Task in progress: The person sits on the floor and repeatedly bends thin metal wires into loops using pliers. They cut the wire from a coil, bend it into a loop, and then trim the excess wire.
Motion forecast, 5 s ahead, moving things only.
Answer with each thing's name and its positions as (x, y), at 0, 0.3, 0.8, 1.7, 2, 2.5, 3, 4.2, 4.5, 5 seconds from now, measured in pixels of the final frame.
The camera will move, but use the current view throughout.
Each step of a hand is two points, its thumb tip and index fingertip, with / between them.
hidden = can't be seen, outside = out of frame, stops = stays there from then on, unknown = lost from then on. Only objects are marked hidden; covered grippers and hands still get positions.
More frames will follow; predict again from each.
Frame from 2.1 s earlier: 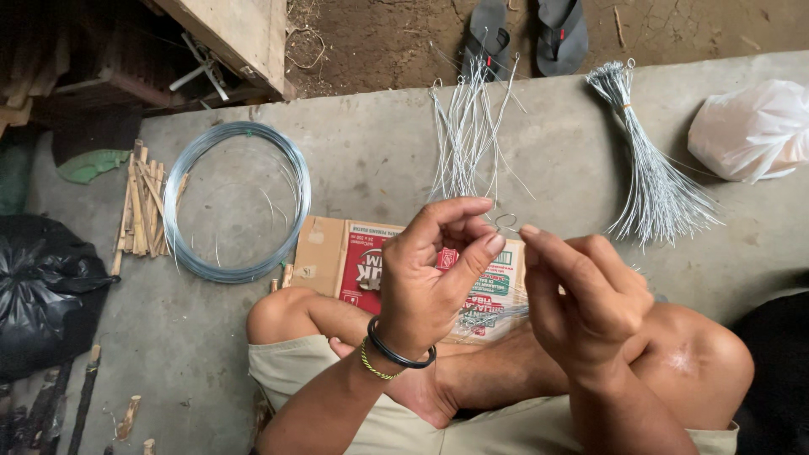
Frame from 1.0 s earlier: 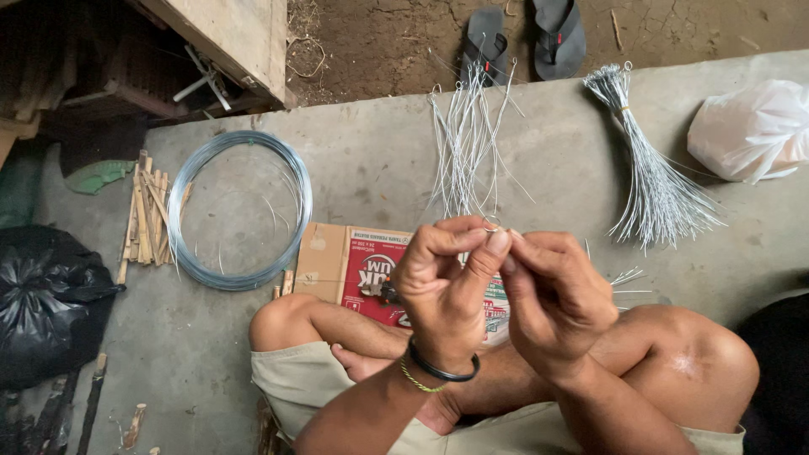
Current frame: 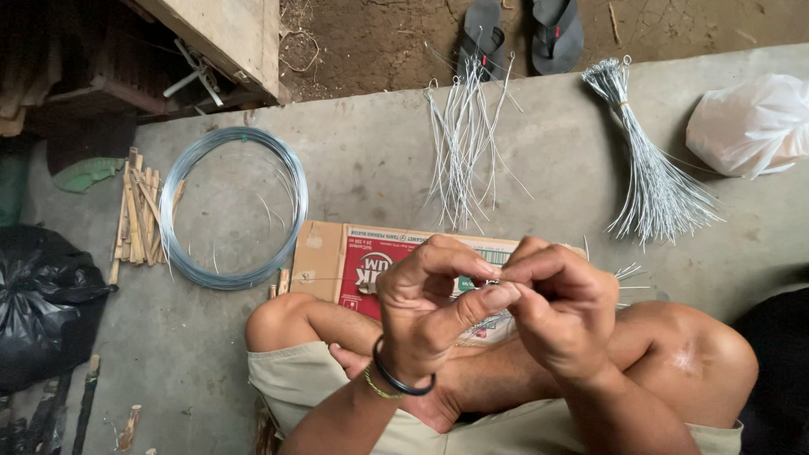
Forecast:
thin metal wire with loop: (496, 281) (495, 286) (488, 305) (477, 281) (476, 278) (475, 284) (472, 293) (449, 273) (439, 271) (428, 192)
left hand: (501, 295)/(482, 277) (485, 280)/(472, 271) (491, 306)/(480, 293) (480, 297)/(468, 277) (478, 285)/(471, 271) (478, 296)/(471, 248) (472, 299)/(459, 293) (448, 283)/(447, 268) (421, 283)/(418, 285) (372, 243)/(377, 248)
right hand: (507, 287)/(509, 288) (494, 288)/(505, 279) (506, 306)/(507, 308) (490, 287)/(492, 290) (484, 282)/(497, 274) (491, 286)/(494, 287) (480, 296)/(492, 285) (466, 274)/(469, 270) (448, 271)/(446, 254) (429, 315)/(431, 308)

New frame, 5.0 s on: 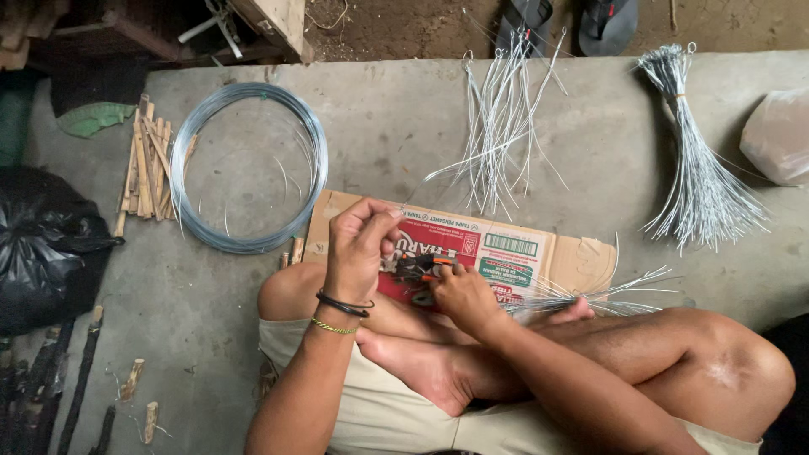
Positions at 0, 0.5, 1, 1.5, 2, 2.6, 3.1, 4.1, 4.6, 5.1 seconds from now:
thin metal wire with loop: (461, 162) (522, 179) (523, 167) (527, 172) (527, 188) (500, 213) (530, 245) (545, 219) (465, 205) (462, 214)
gray metal pliers: (422, 296) (427, 290) (438, 307) (468, 234) (466, 239) (473, 247) (485, 269) (484, 270) (464, 249) (462, 249)
left hand: (395, 212)/(399, 217) (416, 222)/(419, 234) (416, 219)/(419, 229) (425, 220)/(426, 235) (446, 231)/(442, 241) (448, 238)/(446, 242) (465, 281)/(469, 295) (471, 283)/(464, 292) (449, 244)/(443, 246) (443, 244)/(433, 245)
right hand: (438, 290)/(440, 283) (436, 292)/(438, 282) (427, 304)/(422, 286) (448, 250)/(441, 231) (464, 250)/(463, 222) (466, 254)/(465, 237) (453, 267)/(470, 233) (463, 263)/(474, 246) (452, 266)/(454, 255) (454, 265)/(458, 250)

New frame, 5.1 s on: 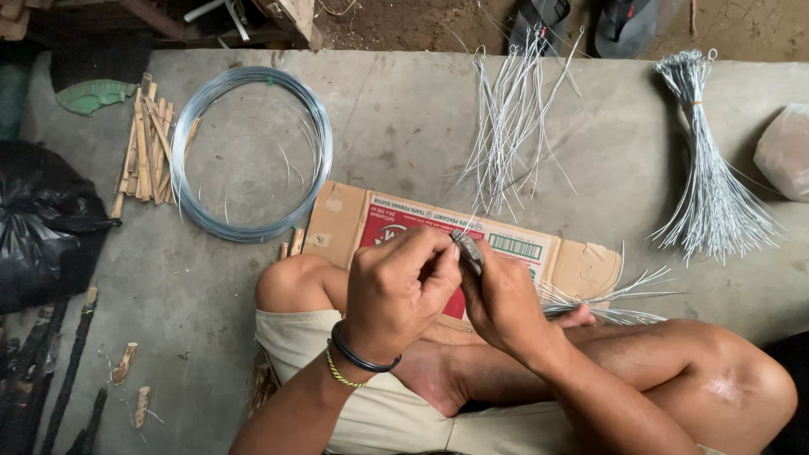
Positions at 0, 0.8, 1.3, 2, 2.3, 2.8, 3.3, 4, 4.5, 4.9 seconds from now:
thin metal wire with loop: (473, 217) (471, 218) (494, 222) (458, 199) (520, 177) (460, 241) (485, 244) (344, 231) (490, 273) (416, 301)
gray metal pliers: (469, 252) (464, 251) (474, 251) (437, 260) (429, 266) (406, 286) stops
left hand: (453, 247)/(443, 248) (447, 239)/(443, 244) (453, 246)/(454, 251) (428, 220)/(422, 221) (430, 230)/(424, 229) (452, 247)/(448, 243) (496, 250)/(494, 244) (183, 184)/(189, 185) (234, 272)/(224, 265) (410, 309)/(412, 295)
right hand: (460, 267)/(465, 252) (448, 266)/(448, 248) (460, 260)/(461, 233) (435, 273)/(439, 257) (437, 276)/(432, 257) (476, 265)/(473, 237) (495, 256)/(485, 255) (450, 259)/(445, 254) (425, 306)/(415, 301) (431, 311)/(424, 299)

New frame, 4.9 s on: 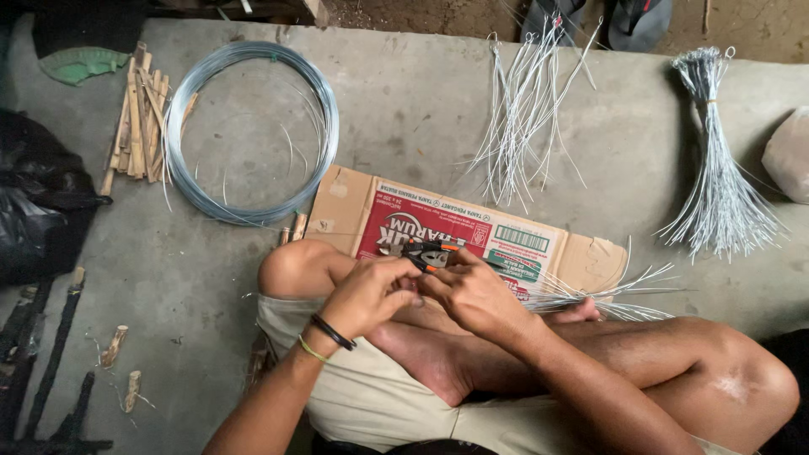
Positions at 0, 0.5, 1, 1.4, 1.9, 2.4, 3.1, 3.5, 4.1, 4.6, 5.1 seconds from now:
thin metal wire with loop: (420, 286) (396, 218) (388, 220) (391, 203) (396, 212) (406, 220) (413, 233) (417, 238) (409, 243) (441, 241) (455, 152)
orange and black wire cutters: (430, 255) (427, 256) (426, 255) (438, 239) (449, 228) (426, 245) (431, 249) (433, 262) (425, 262) (445, 263) (445, 263)
left hand: (414, 294)/(415, 280) (369, 232)/(372, 226) (373, 227)/(383, 219) (380, 216)/(385, 211) (388, 221)/(395, 215) (400, 228)/(405, 221) (403, 234)/(411, 235) (408, 243)/(416, 245) (402, 246)/(402, 245) (443, 258)/(449, 255) (445, 227)/(459, 210)
right hand: (435, 296)/(428, 284) (437, 269)/(445, 240) (435, 279)/(441, 243) (432, 258)/(447, 221) (442, 246)/(439, 222) (425, 266)/(421, 233) (427, 269)/(430, 245) (415, 296)/(415, 267) (417, 278)/(419, 265) (442, 238)/(431, 234) (492, 206)/(490, 188)

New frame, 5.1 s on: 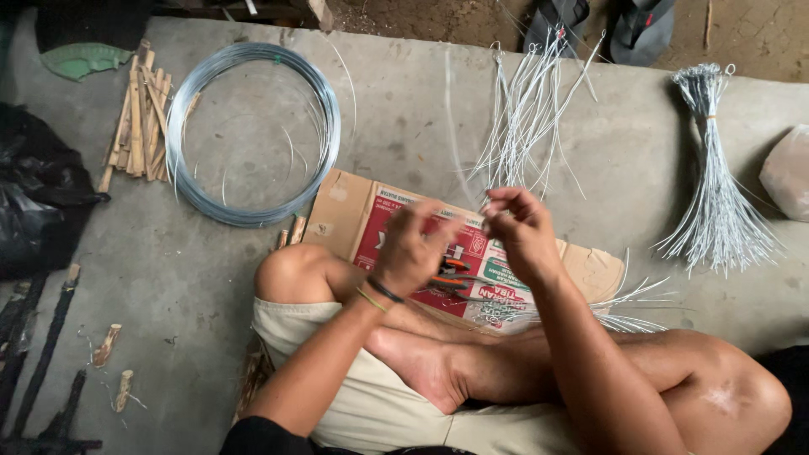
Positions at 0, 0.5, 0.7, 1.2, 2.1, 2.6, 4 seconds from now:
thin metal wire with loop: hidden hidden (387, 87) (442, 150) (520, 181) (521, 189) (549, 235)
left hand: (446, 233)/(461, 216) (357, 182)/(359, 168) (382, 185)/(379, 174) (446, 262)/(438, 215) (440, 239)/(444, 232) (420, 211)/(420, 203) (530, 253)/(533, 227)
right hand: (493, 213)/(491, 195) (555, 172)/(583, 152) (468, 228)/(466, 215) (448, 227)/(442, 224) (552, 200)/(538, 187) (543, 206)/(541, 194) (565, 249)/(573, 237)

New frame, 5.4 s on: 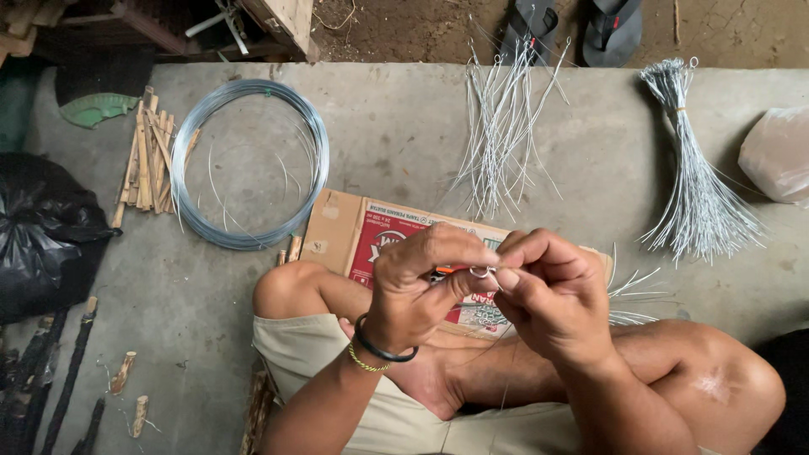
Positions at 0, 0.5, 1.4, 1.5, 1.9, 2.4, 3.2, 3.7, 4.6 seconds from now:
thin metal wire with loop: (490, 272) (469, 256) (479, 290) (473, 285) (469, 269) (466, 276) (461, 275) (448, 263) (411, 284)
gray metal pliers: (473, 305) hidden hidden hidden hidden hidden hidden hidden (412, 285)
left hand: (490, 281)/(480, 256) (475, 262)/(463, 248) (485, 295)/(471, 282) (478, 293)/(466, 285) (452, 287)/(455, 278) (469, 286)/(455, 272) (461, 282)/(453, 262) (443, 260)/(444, 264) (393, 289)/(402, 286)
right hand: (509, 270)/(508, 270) (484, 265)/(490, 264) (491, 296)/(500, 290) (482, 289)/(496, 281) (479, 275)/(488, 269) (475, 285)/(483, 281) (475, 277)/(477, 280) (445, 275)/(455, 270) (424, 293)/(419, 280)

